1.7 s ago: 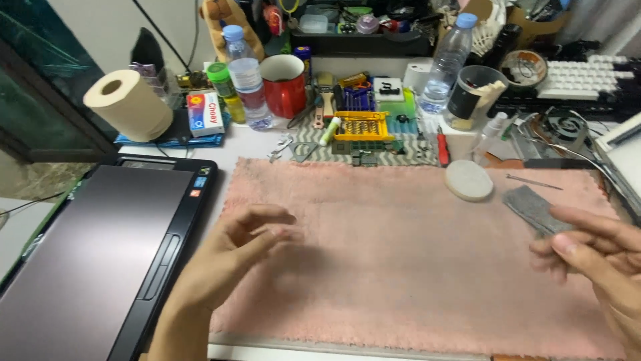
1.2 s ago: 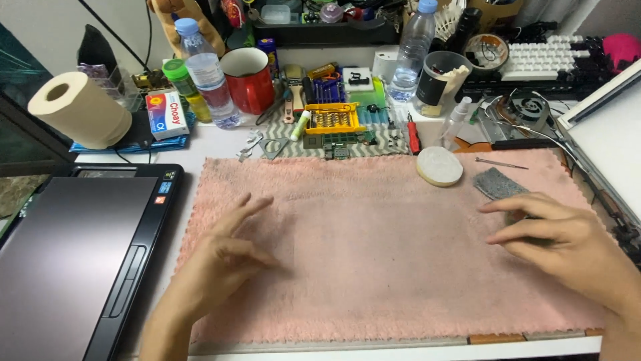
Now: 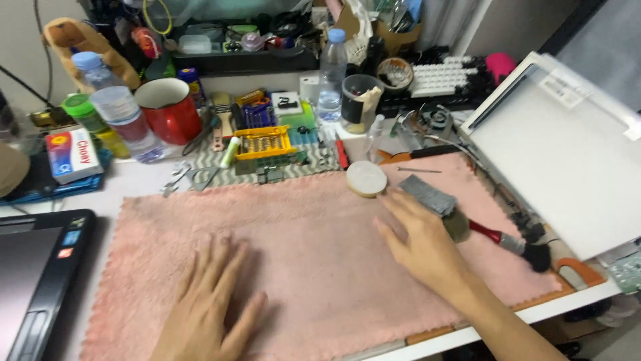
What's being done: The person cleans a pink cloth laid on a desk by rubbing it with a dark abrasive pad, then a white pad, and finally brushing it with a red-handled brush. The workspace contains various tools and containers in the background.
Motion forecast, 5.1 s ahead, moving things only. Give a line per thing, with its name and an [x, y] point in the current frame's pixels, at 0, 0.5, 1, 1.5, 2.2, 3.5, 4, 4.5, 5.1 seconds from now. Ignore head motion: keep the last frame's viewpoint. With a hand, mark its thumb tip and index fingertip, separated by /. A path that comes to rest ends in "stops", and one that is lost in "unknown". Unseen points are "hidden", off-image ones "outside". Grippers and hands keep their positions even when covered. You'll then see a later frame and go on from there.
small clear spray bottle: [374, 137] [382, 124] [264, 242] [328, 220] hidden [406, 128] [404, 134] stops
red-handled brush: [498, 237] [498, 237] [498, 237] [498, 237] [498, 237] [498, 237] [498, 237] [527, 196] [238, 219]
left hand: [263, 300]/[247, 242] [301, 301]/[268, 238] [216, 290]/[185, 244] [177, 282]/[182, 248] [163, 283]/[172, 262] [193, 286]/[193, 280] unknown
right hand: [379, 224]/[381, 197] [377, 120]/[388, 93] [256, 248]/[234, 232] [307, 221]/[295, 207] [413, 254]/[396, 239] [396, 125]/[401, 118] [478, 205]/[466, 184] [526, 215]/[532, 207] [226, 225]/[227, 231]

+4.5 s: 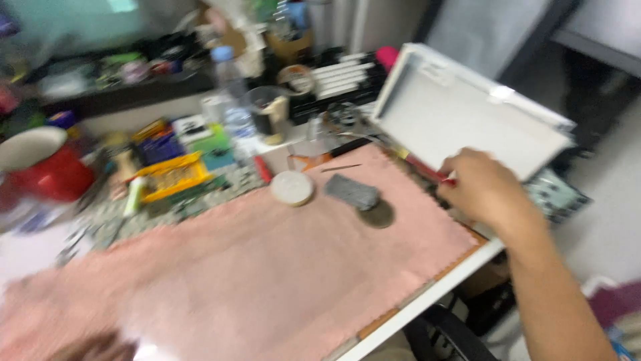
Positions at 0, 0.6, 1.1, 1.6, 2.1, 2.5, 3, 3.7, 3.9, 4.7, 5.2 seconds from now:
red-handled brush: [433, 174] [159, 273] [328, 196] [201, 270] [306, 223] [288, 224] [292, 243] [184, 332] [299, 257] [249, 319] [370, 208]
right hand: [437, 190]/[441, 181] [141, 288]/[145, 293] [308, 206]/[310, 213] [183, 284]/[187, 296] [288, 232]/[290, 237] [265, 237]/[266, 237] [277, 255]/[282, 259] [169, 351]/[174, 354] [277, 275]/[283, 281] [230, 341]/[234, 337] [348, 217]/[352, 218]

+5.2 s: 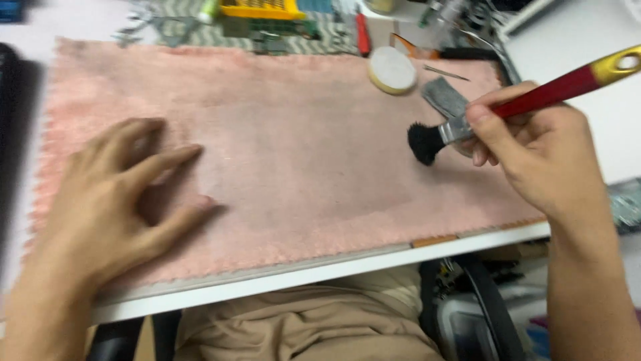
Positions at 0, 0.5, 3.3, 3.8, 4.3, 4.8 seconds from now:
red-handled brush: [516, 107] [259, 15] [235, 67] [248, 99] [261, 132] [295, 193]
left hand: [208, 208]/[197, 147] [188, 190]/[161, 126] unknown
right hand: [471, 112]/[467, 118] [231, 66]/[220, 41] [222, 90]/[228, 97] [234, 120]/[234, 138] [241, 150]/[245, 173] [286, 210]/[278, 206]

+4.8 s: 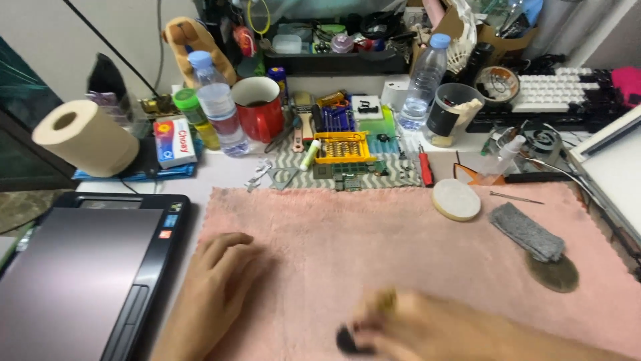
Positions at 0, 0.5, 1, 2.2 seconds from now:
red-handled brush: [369, 323] [392, 329] [399, 263] [451, 253]
left hand: [258, 266]/[261, 253] [258, 268]/[261, 252] [269, 281]/[272, 257] [264, 288]/[256, 237]
right hand: [361, 341]/[353, 333] [382, 356]/[383, 353] [395, 281]/[386, 279] [445, 267]/[427, 259]

